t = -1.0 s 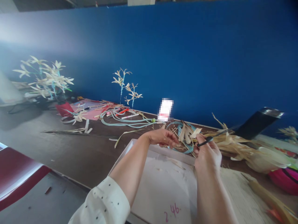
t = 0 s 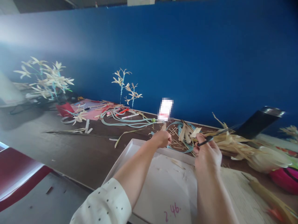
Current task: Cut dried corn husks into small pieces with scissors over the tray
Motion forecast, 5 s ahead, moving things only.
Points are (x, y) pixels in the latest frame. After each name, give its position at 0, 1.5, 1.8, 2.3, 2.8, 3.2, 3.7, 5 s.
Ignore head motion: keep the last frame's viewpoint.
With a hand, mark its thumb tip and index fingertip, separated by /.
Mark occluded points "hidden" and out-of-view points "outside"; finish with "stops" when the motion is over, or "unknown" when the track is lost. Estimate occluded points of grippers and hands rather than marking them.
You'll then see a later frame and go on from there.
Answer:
black-handled scissors: (210, 138) (196, 134) (197, 134) (178, 138) (176, 139) (174, 140) (175, 139) (176, 139)
folded dried corn husk strip: (196, 132) (184, 131) (181, 129) (170, 121) (168, 118) stops
left hand: (170, 143)/(170, 144) (186, 134)/(181, 136) (181, 131)/(178, 131) (172, 122)/(171, 123) (169, 121)/(168, 122) (169, 120)/(168, 122) (170, 120)/(169, 122) (171, 120)/(169, 123)
right hand: (197, 133)/(199, 135) (183, 136)/(186, 134) (185, 135)/(186, 135) (172, 141)/(171, 143) (169, 142)/(168, 144) (168, 144)/(168, 147) (170, 142)/(168, 144) (170, 140)/(170, 147)

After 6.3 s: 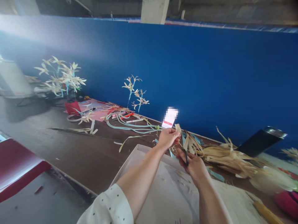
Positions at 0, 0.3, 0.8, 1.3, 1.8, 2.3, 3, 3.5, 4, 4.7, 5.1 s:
folded dried corn husk strip: (178, 129) (178, 129) (179, 129) (181, 131) stops
left hand: (180, 132)/(179, 134) (180, 131)/(179, 134) (181, 133)/(179, 135) (183, 134)/(181, 137) (184, 134)/(181, 136) (184, 136)/(182, 138) (185, 136)/(182, 138) (183, 135)/(180, 137) (184, 136)/(181, 138) (180, 132)/(178, 136) (179, 131)/(177, 135)

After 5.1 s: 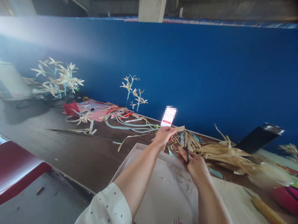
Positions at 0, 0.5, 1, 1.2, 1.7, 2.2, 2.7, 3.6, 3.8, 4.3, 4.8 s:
black-handled scissors: (187, 147) (188, 147) (185, 147) (182, 147) stops
right hand: (180, 149)/(179, 156) (182, 150)/(180, 155) (179, 149)/(177, 155) (177, 149)/(174, 155) stops

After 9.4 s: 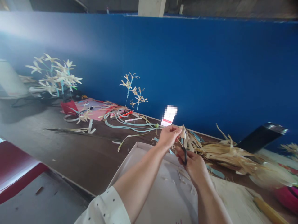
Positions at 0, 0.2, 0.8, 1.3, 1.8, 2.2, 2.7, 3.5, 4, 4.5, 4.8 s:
black-handled scissors: (184, 148) (184, 148) (185, 148) (184, 148) (184, 149) (184, 148) (185, 148) (183, 148) (194, 149) (203, 146) (201, 147)
folded dried corn husk strip: (183, 132) (183, 132) (183, 132) (183, 133) (183, 133) (183, 133) (184, 133) (183, 132) (178, 130) (188, 143) (189, 144)
left hand: (183, 129)/(181, 132) (183, 129)/(180, 131) (183, 129)/(181, 132) (183, 129)/(180, 132) (183, 130)/(180, 132) (183, 129)/(180, 133) (185, 129)/(180, 132) (184, 129)/(180, 132) (180, 126)/(175, 129) (191, 142)/(187, 142) (188, 138)/(185, 142)
right hand: (178, 150)/(176, 156) (178, 150)/(176, 156) (177, 150)/(176, 156) (177, 150)/(176, 157) (177, 150)/(176, 157) (177, 150)/(176, 156) (177, 150)/(177, 156) (177, 148)/(175, 155) (189, 151)/(188, 158) (188, 147)/(190, 147) (187, 149)/(190, 147)

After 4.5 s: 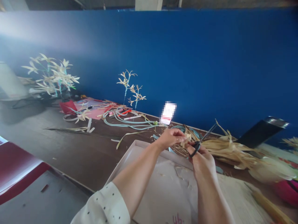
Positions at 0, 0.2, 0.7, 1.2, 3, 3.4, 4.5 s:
black-handled scissors: (201, 142) (199, 143) (199, 148) (197, 150) hidden (198, 135) (198, 135)
folded dried corn husk strip: (186, 139) (186, 140) (187, 144) (186, 145) hidden (188, 133) (187, 133)
small pointed corn husk piece: hidden (179, 135) (166, 132) (165, 135) hidden (167, 130) hidden
left hand: (188, 138)/(185, 138) (185, 134)/(183, 139) (174, 146)/(174, 147) (166, 155)/(169, 154) (171, 142)/(173, 143) (171, 150)/(177, 153) (178, 130)/(178, 132)
right hand: (185, 143)/(187, 143) (184, 145)/(187, 143) (185, 149)/(187, 147) (184, 150)/(187, 147) unknown

